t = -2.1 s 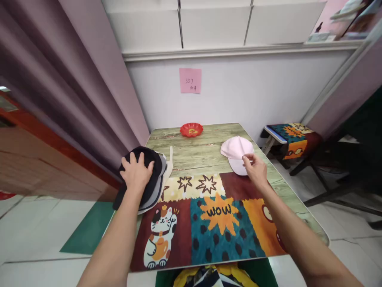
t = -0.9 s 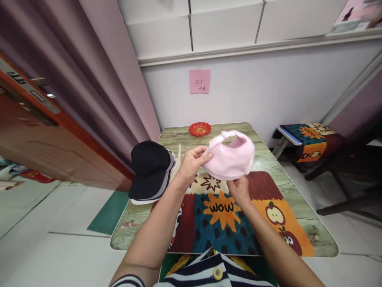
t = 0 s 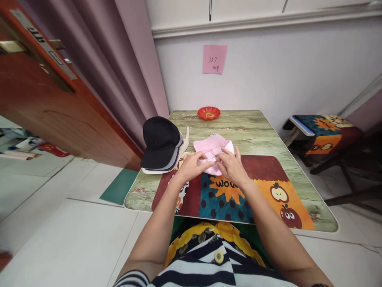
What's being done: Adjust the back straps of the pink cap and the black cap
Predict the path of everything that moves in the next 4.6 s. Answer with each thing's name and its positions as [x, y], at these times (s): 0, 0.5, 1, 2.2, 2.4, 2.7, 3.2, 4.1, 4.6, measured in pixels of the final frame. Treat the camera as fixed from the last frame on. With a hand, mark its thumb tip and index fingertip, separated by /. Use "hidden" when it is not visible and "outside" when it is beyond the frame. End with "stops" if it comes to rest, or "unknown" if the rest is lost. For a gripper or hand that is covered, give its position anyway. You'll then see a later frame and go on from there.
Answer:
pink baseball cap: [213, 152] [212, 164] [212, 164] [216, 165] [215, 165] [215, 164] [215, 165] [221, 165] [218, 165]
left hand: [211, 162]/[208, 162] [212, 166]/[211, 169] [216, 170]/[214, 171] [217, 174]/[215, 169] [216, 174]/[214, 169] [216, 174]/[217, 171] [215, 176]/[213, 172] [211, 173]/[209, 165] [195, 168]/[200, 150]
right hand: [218, 162]/[216, 164] [222, 169]/[222, 156] [218, 172]/[214, 165] [220, 168]/[217, 172] [218, 170]/[216, 165] [220, 171]/[217, 172] [218, 172]/[217, 173] [240, 163]/[236, 167] [237, 181]/[235, 162]

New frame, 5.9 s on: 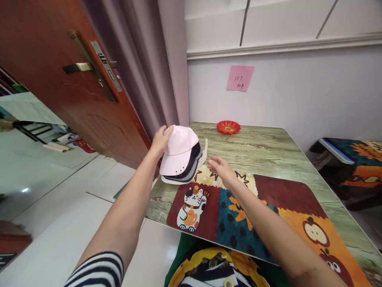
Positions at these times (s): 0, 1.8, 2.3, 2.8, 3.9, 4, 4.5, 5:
left hand: [171, 126]/[168, 124] [235, 154]/[236, 167] [239, 141]/[245, 163] [237, 145]/[240, 171] [238, 182]/[232, 181] [234, 196]/[230, 182] [229, 201]/[226, 183] [220, 174]/[215, 160]
right hand: [209, 158]/[209, 156] [246, 163]/[240, 168] [268, 140]/[264, 157] [286, 146]/[269, 168] [245, 172]/[246, 171] [244, 185]/[249, 175] [246, 192]/[252, 180] [245, 193]/[251, 181]

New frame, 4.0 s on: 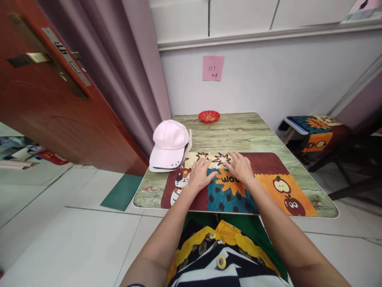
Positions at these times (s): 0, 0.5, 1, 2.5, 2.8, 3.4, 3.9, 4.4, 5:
pink baseball cap: [169, 144] [169, 144] [169, 144] [172, 137] [170, 126] [222, 144] [224, 151] [224, 159] [225, 132]
left hand: [217, 172]/[213, 162] [215, 178]/[210, 165] [203, 156]/[198, 145] [165, 123]/[162, 116] [165, 114]/[160, 105] [214, 124]/[207, 117] [199, 128]/[213, 137] [190, 133]/[206, 134] [210, 127]/[208, 127]
right hand: [225, 162]/[229, 154] [228, 169]/[233, 159] [228, 170]/[232, 160] [229, 170]/[232, 161] [229, 170]/[232, 161] [239, 127]/[224, 128] [245, 128]/[225, 133] [248, 134]/[228, 138] [243, 130]/[243, 128]

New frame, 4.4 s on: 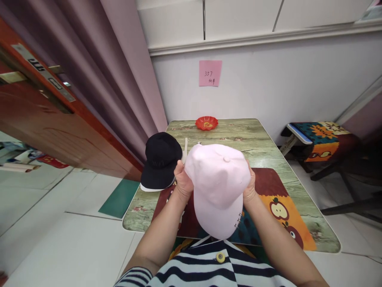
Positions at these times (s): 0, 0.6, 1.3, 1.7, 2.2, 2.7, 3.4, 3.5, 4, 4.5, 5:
pink baseball cap: [218, 185] [220, 153] [218, 162] [218, 176] [217, 186] [218, 184] [219, 187] stops
left hand: [181, 158]/[199, 156] [203, 150]/[201, 149] [210, 163]/[211, 162] [205, 170]/[202, 169] [209, 179]/[210, 172] [214, 182]/[215, 180] [217, 185]/[218, 180] [218, 185]/[216, 178] [220, 187]/[219, 178] [222, 188]/[220, 178] [221, 190]/[221, 180]
right hand: [244, 159]/[223, 158] [239, 151]/[240, 148] [222, 163]/[227, 162] [232, 170]/[231, 170] [224, 179]/[225, 179] [217, 182]/[218, 187] [224, 180]/[220, 184] [227, 179]/[222, 179] [224, 181]/[222, 186] [224, 183]/[222, 190] [223, 187]/[221, 190]

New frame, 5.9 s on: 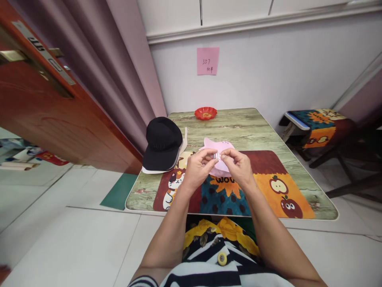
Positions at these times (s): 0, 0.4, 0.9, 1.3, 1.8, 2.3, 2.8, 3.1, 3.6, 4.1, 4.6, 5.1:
left hand: [217, 161]/[218, 153] [217, 161]/[218, 153] [219, 162]/[218, 154] [220, 162]/[219, 154] [222, 163]/[221, 156] [218, 162]/[221, 155] [219, 161]/[217, 155] [219, 159]/[215, 159] [219, 155]/[214, 158] [210, 153]/[208, 155] [207, 152]/[204, 155] [214, 155]/[211, 155]
right hand: [223, 156]/[221, 159] [222, 156]/[221, 159] [220, 155]/[220, 158] [221, 156]/[221, 160] [221, 156]/[221, 159] [221, 156]/[221, 159] [219, 159]/[218, 152] [218, 160]/[216, 154] [217, 160]/[214, 152] [216, 159]/[214, 152] [216, 160]/[214, 152] [222, 168]/[222, 149]

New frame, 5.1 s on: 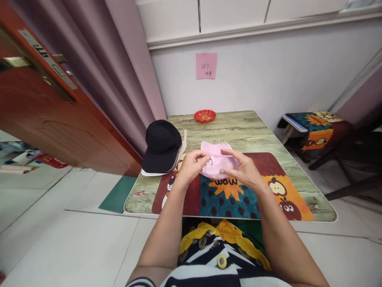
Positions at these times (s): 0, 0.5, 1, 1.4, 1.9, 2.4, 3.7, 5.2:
pink baseball cap: [217, 159] [218, 155] [212, 154] stops
left hand: [213, 157]/[209, 157] [214, 146]/[210, 149] [212, 146]/[212, 153] [214, 157]/[212, 153] [213, 158]/[212, 154] [218, 161]/[217, 151] [218, 163]/[220, 154] [214, 164]/[220, 158]
right hand: [220, 170]/[220, 151] [229, 158]/[232, 148] [216, 157]/[210, 153] [218, 156]/[217, 158] [222, 152]/[218, 155] [223, 153]/[222, 157] [220, 154]/[222, 160] [219, 160]/[222, 163]

